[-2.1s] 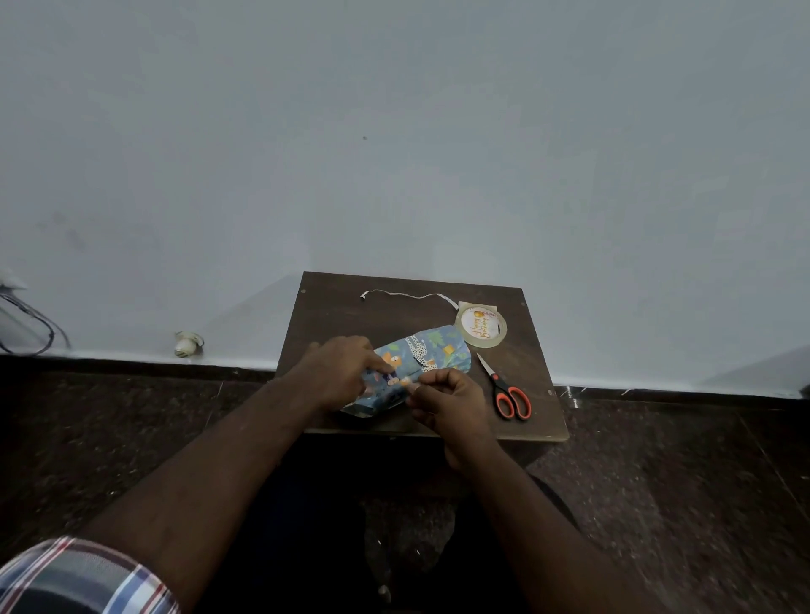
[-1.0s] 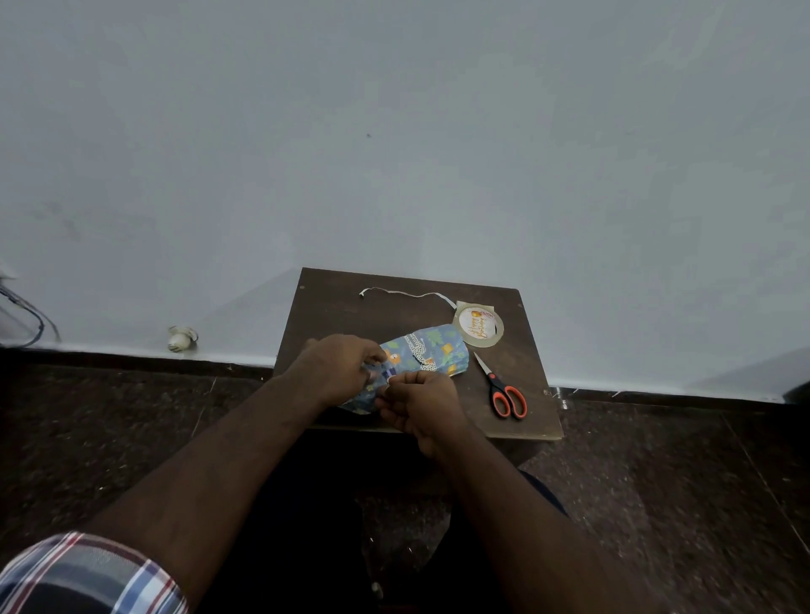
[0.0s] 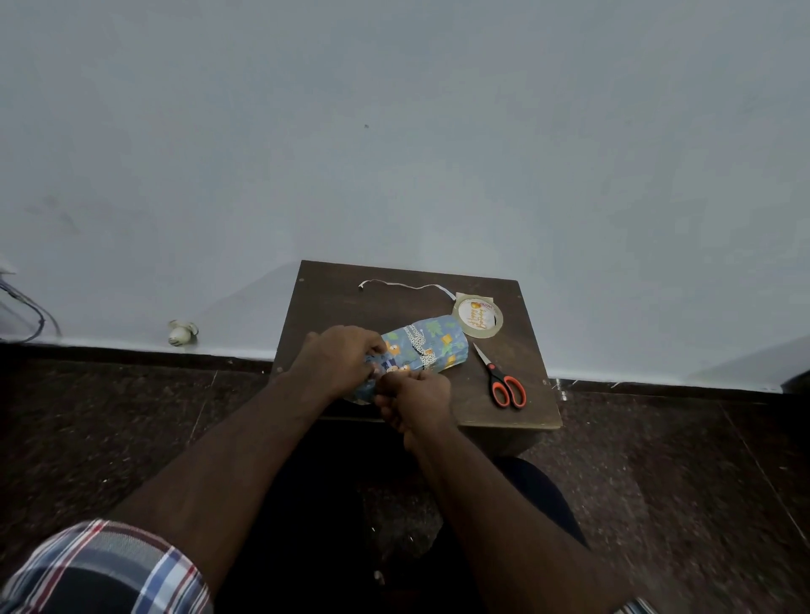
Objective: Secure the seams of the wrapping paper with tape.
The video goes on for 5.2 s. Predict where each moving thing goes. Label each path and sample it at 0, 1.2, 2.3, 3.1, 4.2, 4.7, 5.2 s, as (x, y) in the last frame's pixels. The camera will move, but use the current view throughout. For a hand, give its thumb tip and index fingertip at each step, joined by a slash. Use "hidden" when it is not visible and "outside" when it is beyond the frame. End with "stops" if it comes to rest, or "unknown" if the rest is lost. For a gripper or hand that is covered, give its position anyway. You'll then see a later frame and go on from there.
box wrapped in blue patterned paper: (399, 356) (402, 357) (409, 344) (442, 352) stops
roll of clear tape: (478, 317) (478, 317) (475, 317) (444, 309) (428, 349) (425, 378) (414, 372)
left hand: (381, 365)/(384, 346) (377, 365)/(381, 346) (373, 354)/(388, 343) (445, 314)/(451, 302) (442, 352)/(435, 314) (440, 352)/(452, 326) (418, 332)/(426, 326)
right hand: (377, 383)/(384, 384) (382, 382)/(383, 389) (482, 338)/(477, 324) (444, 342)/(440, 331) (449, 329)/(440, 330) (444, 329)/(437, 311) (408, 391)/(419, 308)

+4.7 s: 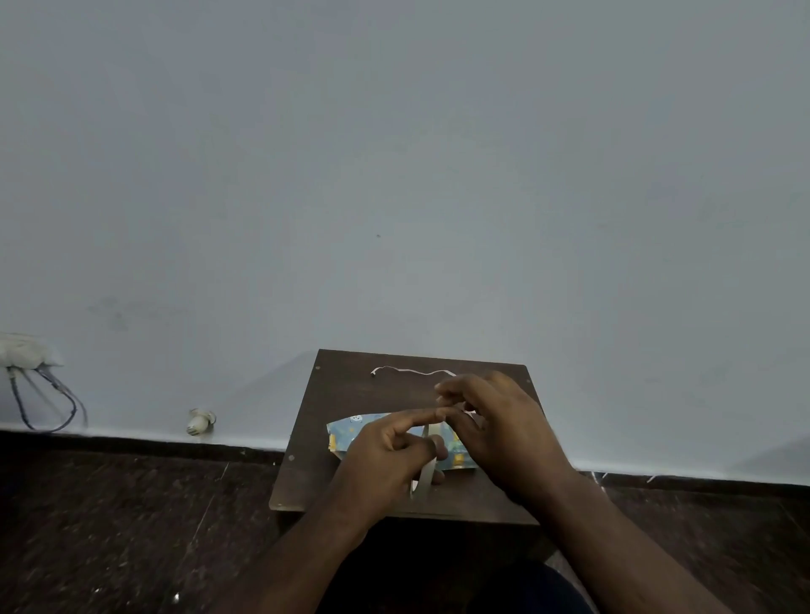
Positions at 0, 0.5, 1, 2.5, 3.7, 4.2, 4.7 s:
roll of clear tape: (429, 462) (419, 455) (413, 447) (399, 470) (398, 475) (397, 478) (405, 471)
red and black scissors: (511, 464) (511, 464) (511, 464) (502, 427) (455, 428) (458, 432) (514, 464)
left hand: (442, 436)/(453, 409) (421, 416)/(428, 409) (415, 407)/(424, 403) (413, 420)/(419, 400) (415, 424)/(423, 405) (412, 429)/(418, 401) (406, 429)/(404, 397)
right hand: (446, 413)/(438, 394) (413, 476)/(422, 392) (406, 468)/(406, 400) (509, 441)/(502, 422) (481, 438)/(461, 425) (486, 442)/(465, 430) (515, 470)/(528, 481)

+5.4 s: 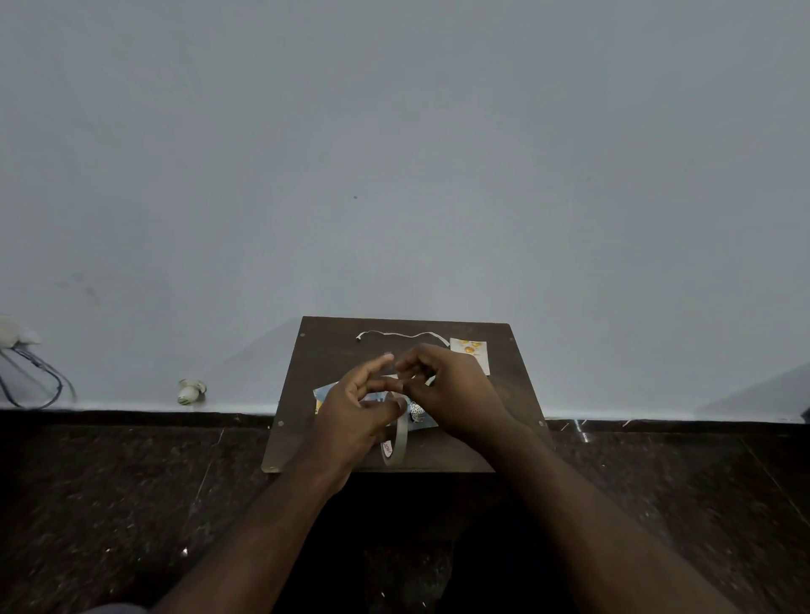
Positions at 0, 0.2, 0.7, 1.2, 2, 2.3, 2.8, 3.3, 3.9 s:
box wrapped in blue patterned paper: (383, 401) (383, 401) (383, 401) (383, 401) (399, 389) (396, 390) (390, 390) (390, 390) (392, 399)
roll of clear tape: (396, 432) (398, 427) (388, 401) (389, 395) (482, 361) stops
left hand: (401, 401)/(390, 356) (401, 400)/(385, 350) (391, 393)/(374, 359) (387, 388)/(373, 353) (396, 415)/(398, 374) (395, 414)/(399, 376) (392, 422)/(406, 383) (395, 427)/(407, 382) (374, 414)/(386, 380)
right hand: (401, 381)/(398, 372) (403, 383)/(404, 374) (402, 392)/(409, 386) (400, 416)/(398, 401) (485, 382)/(484, 374) (482, 383)/(484, 369) (420, 400)/(422, 389) (401, 397)/(408, 391) (417, 412)/(427, 404)

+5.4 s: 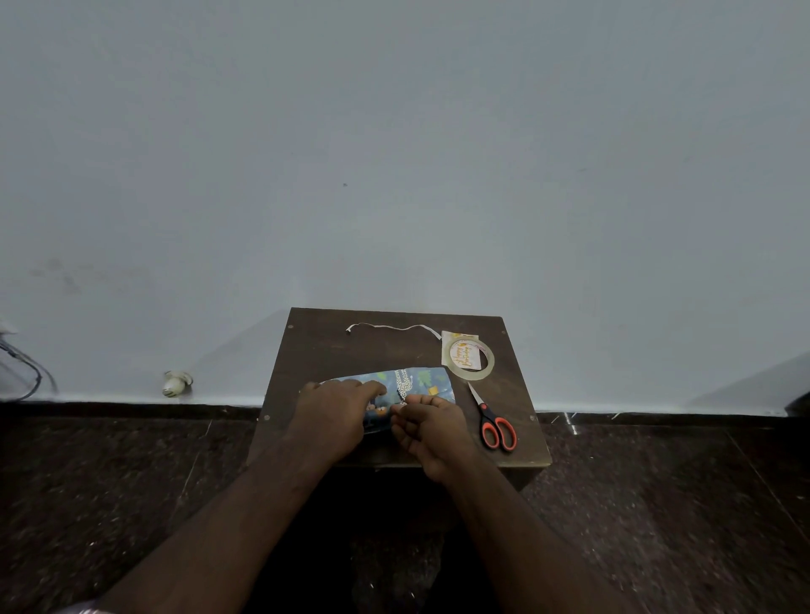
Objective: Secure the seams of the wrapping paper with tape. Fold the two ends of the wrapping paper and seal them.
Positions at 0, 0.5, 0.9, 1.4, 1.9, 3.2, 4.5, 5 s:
box wrapped in blue patterned paper: (383, 396) (382, 396) (385, 398) (385, 398) (384, 399) (400, 377) (397, 409) (386, 400)
left hand: (361, 412)/(380, 378) (366, 411)/(388, 389) (364, 412)/(389, 390) (362, 406)/(388, 389) (354, 408)/(373, 389) (392, 428)/(363, 358) (351, 391)/(366, 372) (346, 388)/(354, 369)
right hand: (395, 411)/(400, 401) (401, 412)/(398, 412) (400, 428)/(400, 396) (387, 441)/(383, 396) (388, 441)/(386, 404) (409, 423)/(433, 382) (431, 433)/(433, 366) (400, 456)/(405, 403)

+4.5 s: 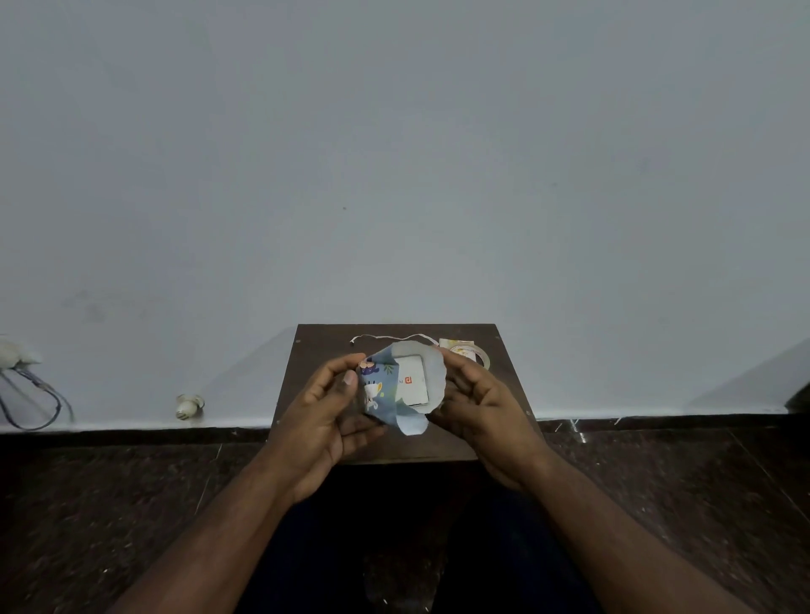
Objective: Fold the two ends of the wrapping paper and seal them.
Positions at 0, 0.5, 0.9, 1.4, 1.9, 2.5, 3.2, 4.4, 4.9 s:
box wrapped in blue patterned paper: (396, 384) (387, 379) (386, 385) (383, 389) (390, 397) (407, 410) (408, 369) (407, 410) (402, 405)
left hand: (357, 376)/(369, 361) (352, 375)/(358, 360) (367, 384)/(361, 363) (367, 386)/(357, 369) (372, 388)/(367, 371) (383, 401)/(384, 400) (366, 388)/(375, 359) (397, 411)/(402, 376) (389, 401)/(393, 375)
right hand: (429, 410)/(428, 353) (402, 431)/(404, 384) (410, 422)/(405, 398) (415, 435)/(404, 416) (449, 375)/(436, 358) (426, 388)/(409, 390) (432, 415)/(433, 347) (414, 395)/(421, 372) (427, 380)/(421, 349)

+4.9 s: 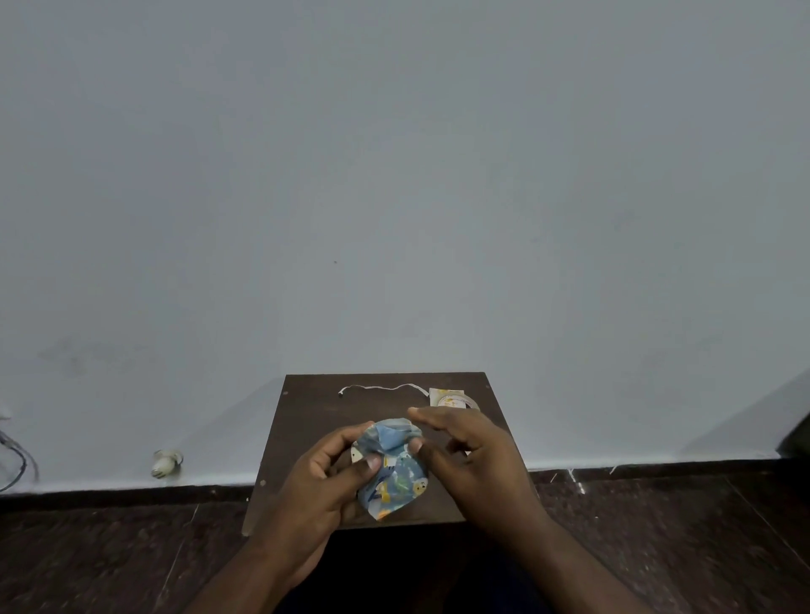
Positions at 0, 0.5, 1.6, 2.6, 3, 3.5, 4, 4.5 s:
box wrapped in blue patterned paper: (391, 467) (380, 454) (380, 465) (384, 472) (382, 471) (375, 458) (374, 462) (377, 469)
left hand: (378, 462)/(382, 434) (369, 446)/(381, 428) (370, 450)/(379, 431) (376, 458)/(385, 434) (375, 459)/(382, 434) (367, 452)/(371, 428) (365, 457)/(369, 432) (373, 459)/(378, 429)
right hand: (416, 440)/(410, 408) (398, 420)/(392, 411) (387, 427)/(372, 406) (388, 428)/(381, 422) (389, 432)/(381, 421) (409, 479)/(375, 464) (408, 421)/(396, 409) (381, 439)/(371, 419)

